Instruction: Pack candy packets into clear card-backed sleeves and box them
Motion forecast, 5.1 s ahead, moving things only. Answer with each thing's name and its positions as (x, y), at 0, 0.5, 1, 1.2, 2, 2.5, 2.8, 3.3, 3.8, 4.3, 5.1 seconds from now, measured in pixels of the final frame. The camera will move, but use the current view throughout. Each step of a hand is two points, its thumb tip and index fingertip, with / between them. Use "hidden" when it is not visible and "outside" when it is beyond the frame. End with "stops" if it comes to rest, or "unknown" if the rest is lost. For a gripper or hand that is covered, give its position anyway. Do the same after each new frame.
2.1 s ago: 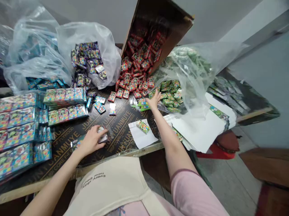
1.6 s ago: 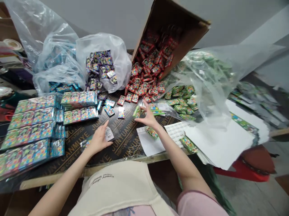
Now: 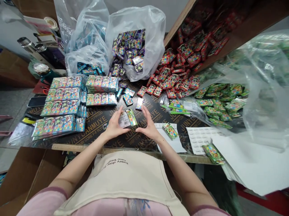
clear sleeve with printed card: (117, 122) (131, 131) (128, 133) (128, 133) (129, 134) (129, 133) (128, 135) (128, 135) (122, 130) (117, 126) (126, 134)
left hand: (130, 129)/(123, 106) (125, 116)/(126, 117) (126, 117)/(125, 117) (127, 119)/(125, 116) (127, 122)/(132, 122) (126, 120)/(131, 122) (126, 121)/(126, 123) (129, 122)/(125, 124) (121, 124)/(124, 114) (125, 140)/(133, 135) (126, 120)/(123, 119)
right hand: (134, 129)/(141, 107) (136, 115)/(139, 112) (136, 117)/(136, 116) (136, 118)/(135, 117) (157, 120)/(156, 120) (156, 121)/(157, 123) (131, 118)/(134, 120) (127, 120)/(131, 120) (173, 118)/(171, 116) (177, 126)/(175, 127) (133, 120)/(135, 114)

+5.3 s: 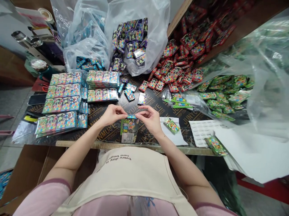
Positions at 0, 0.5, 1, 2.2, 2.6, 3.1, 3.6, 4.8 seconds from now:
clear sleeve with printed card: (129, 129) (130, 130) (127, 132) (102, 96) (101, 94) (100, 91) stops
clear sleeve with printed card: hidden hidden hidden hidden hidden hidden (148, 99) (127, 119)
left hand: (129, 116)/(127, 117) (128, 120)/(130, 122) (128, 120)/(126, 122) (110, 102)/(112, 96) (114, 101)/(113, 92) (125, 117)/(127, 112) (139, 122)/(131, 100) (129, 118)/(133, 118)
right hand: (136, 114)/(139, 108) (139, 121)/(137, 115) (127, 118)/(131, 119) (144, 114)/(143, 112) (189, 114)/(190, 110) (179, 101)/(174, 96) (155, 103)/(154, 101) (138, 110)/(140, 100)

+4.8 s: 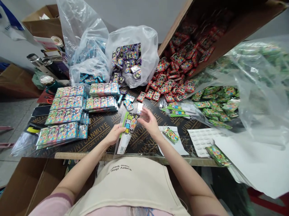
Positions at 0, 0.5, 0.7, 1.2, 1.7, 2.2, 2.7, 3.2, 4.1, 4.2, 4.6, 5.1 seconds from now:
clear sleeve with printed card: (126, 129) (127, 126) (129, 124) (134, 132) (134, 138) (134, 139) (134, 142) (124, 125) (114, 133) stops
blue candy packet: (128, 105) (128, 105) (128, 105) (128, 105) (128, 105) (128, 105) (128, 105) (128, 105) (130, 125) (133, 125) (139, 130) (134, 131)
left hand: (127, 128)/(131, 128) (125, 122)/(124, 129) (126, 123)/(126, 126) (131, 134)/(132, 130) (127, 124)/(132, 127) (132, 129)/(132, 128) (132, 133)/(133, 133) (109, 119)/(108, 117) (132, 126)/(131, 128) (130, 127)/(130, 124) (124, 141)/(131, 126) (127, 140)/(128, 119)
right hand: (135, 120)/(137, 110) (130, 126)/(128, 121) (130, 134)/(131, 130) (136, 125)/(137, 120) (142, 120)/(139, 122) (139, 127)/(138, 126) (141, 131)/(139, 130) (129, 112)/(132, 100) (130, 134)/(130, 117) (133, 132)/(133, 117) (136, 138)/(140, 123) (134, 140)/(138, 122)

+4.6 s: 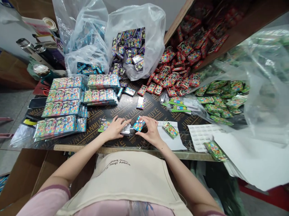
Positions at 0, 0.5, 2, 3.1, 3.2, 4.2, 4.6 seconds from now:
clear sleeve with printed card: (114, 127) (114, 127) (117, 123) (114, 120) (115, 120) (119, 128) (119, 127)
blue candy packet: (139, 124) (133, 125) hidden hidden hidden hidden hidden
purple candy packet with white back: (140, 103) (140, 103) (139, 122) hidden hidden hidden hidden
red candy packet: (142, 91) (142, 91) (142, 91) (137, 109) (135, 115) hidden hidden
left hand: (123, 135)/(131, 120) (127, 134)/(128, 113) (127, 131)/(131, 109) (125, 125)/(125, 106) (128, 126)/(127, 105) (129, 131)/(135, 125) (130, 132)/(135, 124)
right hand: (136, 132)/(140, 118) (133, 134)/(138, 117) (138, 129)/(141, 114) (134, 117)/(138, 100) (134, 124)/(134, 109) (204, 98)/(217, 95) (203, 108)/(212, 103)

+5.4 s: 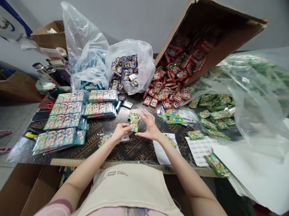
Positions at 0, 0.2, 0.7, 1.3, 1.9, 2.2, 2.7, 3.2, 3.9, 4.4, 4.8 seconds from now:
clear sleeve with printed card: (114, 137) (114, 137) (116, 138) (128, 140) (127, 145) (128, 146) (132, 146) (131, 145) (128, 146) (129, 147) (127, 138)
green candy packet: (134, 125) (136, 127) (133, 139) hidden hidden hidden hidden hidden hidden hidden hidden
left hand: (135, 127)/(133, 128) (133, 132)/(132, 125) (124, 146)/(128, 125) (123, 127)/(125, 127) (127, 128)/(126, 129) (130, 129)/(129, 128) (132, 133)/(136, 135) (130, 133)/(135, 134) (128, 134)/(129, 135) (132, 135)/(129, 132) (126, 152)/(132, 152)
right hand: (135, 133)/(137, 113) (137, 134)/(138, 118) (134, 147)/(131, 131) (132, 123)/(135, 122) (136, 129)/(135, 128) (135, 129)/(136, 129) (144, 134)/(141, 129) (158, 134)/(157, 136) (130, 131)/(133, 132) (129, 131)/(131, 130) (160, 129)/(160, 127)

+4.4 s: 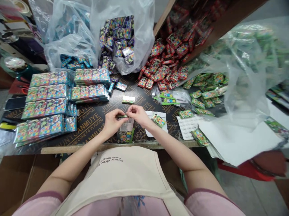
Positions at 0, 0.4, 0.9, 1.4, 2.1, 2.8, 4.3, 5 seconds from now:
clear sleeve with printed card: (126, 130) (123, 121) (119, 125) (113, 113) (125, 127) (124, 129) (125, 131) (126, 129)
left hand: (128, 118)/(125, 115) (122, 135)/(130, 134) (112, 130)/(120, 130) (120, 119)/(113, 104) (124, 118)/(123, 111) (126, 116)/(125, 116) (126, 121)/(125, 121) (127, 123)/(126, 120)
right hand: (124, 114)/(127, 113) (155, 110)/(155, 109) (154, 112)/(153, 112) (156, 110)/(155, 108) (127, 115)/(133, 101) (130, 114)/(132, 103) (125, 118)/(130, 118) (134, 108)/(133, 108)

